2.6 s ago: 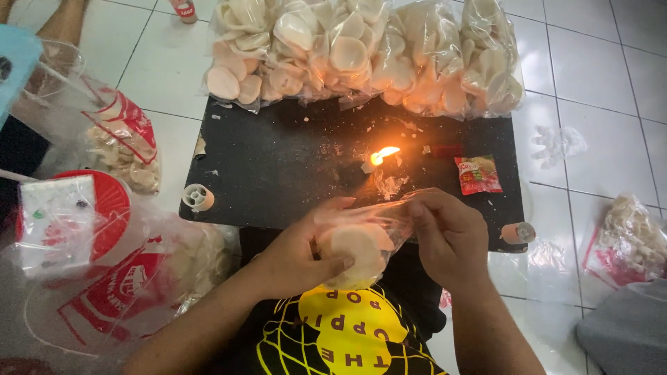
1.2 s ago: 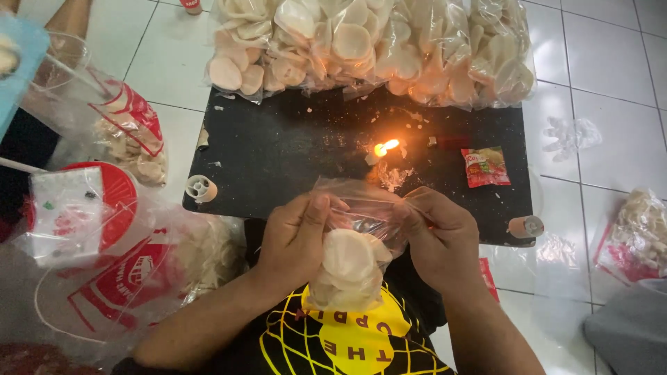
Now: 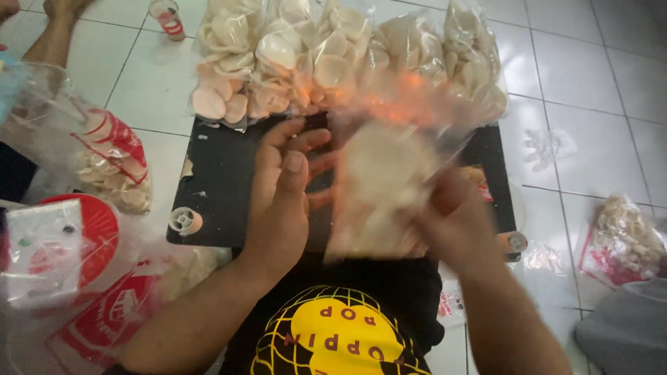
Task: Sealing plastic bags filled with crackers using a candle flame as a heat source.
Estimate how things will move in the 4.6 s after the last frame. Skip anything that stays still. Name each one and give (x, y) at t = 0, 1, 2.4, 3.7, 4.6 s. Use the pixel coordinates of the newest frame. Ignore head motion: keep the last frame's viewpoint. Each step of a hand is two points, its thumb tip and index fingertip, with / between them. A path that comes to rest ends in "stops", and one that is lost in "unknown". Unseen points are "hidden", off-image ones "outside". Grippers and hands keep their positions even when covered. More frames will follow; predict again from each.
clear plastic bag of crackers: (384, 182) (401, 59) stops
clear plastic bag of crackers: (471, 54) (462, 38) (385, 253) (355, 281) (368, 274)
left hand: (300, 159)/(304, 132) (254, 193)/(257, 175) (361, 218)/(388, 215) (333, 265)/(354, 252) (351, 266)/(369, 258)
right hand: (395, 215)/(408, 163) (448, 27)/(496, 11) (441, 267)/(469, 193) (377, 271)/(370, 265) (383, 268)/(375, 255)

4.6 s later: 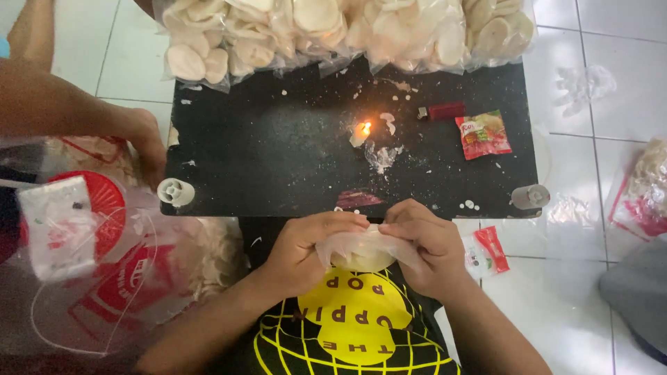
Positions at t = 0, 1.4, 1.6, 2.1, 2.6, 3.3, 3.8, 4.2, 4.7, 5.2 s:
left hand: (347, 241)/(366, 231) (344, 236)/(365, 228) (343, 236)/(364, 229) (349, 239)/(368, 230) (350, 238)/(370, 227) (353, 237)/(371, 232) (344, 229)/(363, 225) (342, 232)/(361, 218) (338, 227)/(352, 215) (340, 229)/(348, 222)
right hand: (382, 241)/(374, 227) (379, 239)/(374, 230) (380, 242)/(374, 232) (380, 244)/(377, 232) (384, 240)/(381, 229) (381, 237)/(379, 235) (383, 236)/(376, 233) (387, 234)/(381, 224) (402, 224)/(389, 220) (411, 220)/(397, 216)

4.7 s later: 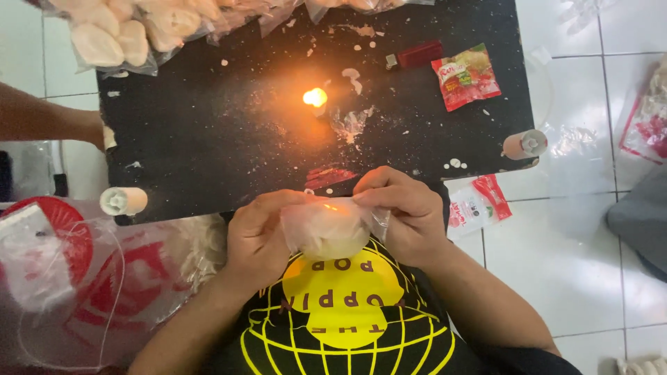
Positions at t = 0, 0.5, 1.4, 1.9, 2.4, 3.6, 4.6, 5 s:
clear plastic bag of crackers: (331, 230) (336, 227) (340, 222) (331, 228) (327, 229) (330, 200) (325, 196) (325, 203)
left hand: (295, 215)/(309, 199) (298, 216)/(306, 207) (305, 205)/(318, 203) (293, 209)/(305, 231) (284, 212)/(302, 227) (301, 169)/(320, 161) (301, 167)/(318, 171) (303, 154)/(318, 169)
right hand: (367, 201)/(351, 200) (376, 195)/(358, 194) (373, 202)/(362, 212) (373, 191)/(369, 222) (389, 185)/(372, 203) (367, 167)/(370, 134) (342, 155)/(338, 161) (342, 159)/(341, 165)

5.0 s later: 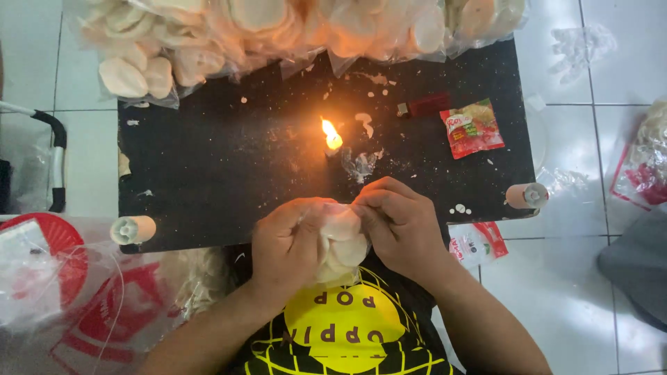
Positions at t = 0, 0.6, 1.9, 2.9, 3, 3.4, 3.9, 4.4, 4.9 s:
clear plastic bag of crackers: (339, 245) (333, 234) (319, 222) (311, 221) (312, 221) (323, 216) (335, 211) (347, 207) (335, 207)
left hand: (321, 198)/(333, 212) (305, 191)/(314, 188) (269, 174)/(297, 180) (258, 167)/(288, 187) (261, 166)/(291, 187) (273, 154)/(304, 180) (293, 149)/(321, 172) (304, 145)/(330, 167) (290, 145)/(319, 164)
right hand: (357, 202)/(354, 207) (361, 185)/(355, 195) (345, 156)/(338, 173) (337, 152)/(333, 169) (338, 151)/(334, 167) (348, 150)/(342, 166) (365, 146)/(357, 160) (381, 141)/(372, 160) (365, 143)/(357, 160)

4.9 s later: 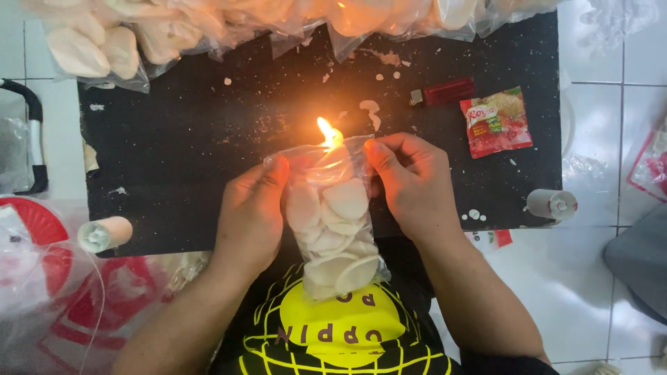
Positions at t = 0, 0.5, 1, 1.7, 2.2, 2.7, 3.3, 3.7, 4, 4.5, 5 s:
clear plastic bag of crackers: (332, 220) (350, 213) (366, 208) (395, 208) (376, 212) (351, 214) (323, 221) (305, 224) (308, 226) (336, 231) (342, 234)
left hand: (279, 147)/(315, 168) (307, 157)/(329, 195) (326, 142)/(348, 187) (352, 150)/(367, 178) (330, 155)/(346, 187) (304, 148)/(329, 190) (269, 164)/(301, 188) (246, 176)/(276, 189) (249, 181)/(276, 193) (298, 186)/(323, 205) (309, 207)/(338, 202)
right hand: (370, 142)/(360, 162) (396, 141)/(385, 158) (421, 138)/(406, 149) (451, 143)/(439, 152) (430, 142)/(417, 151) (406, 139)/(394, 152) (365, 143)/(359, 164) (337, 141)/(337, 167) (344, 146)/(342, 169) (384, 168)/(378, 183) (384, 185)/(381, 201)

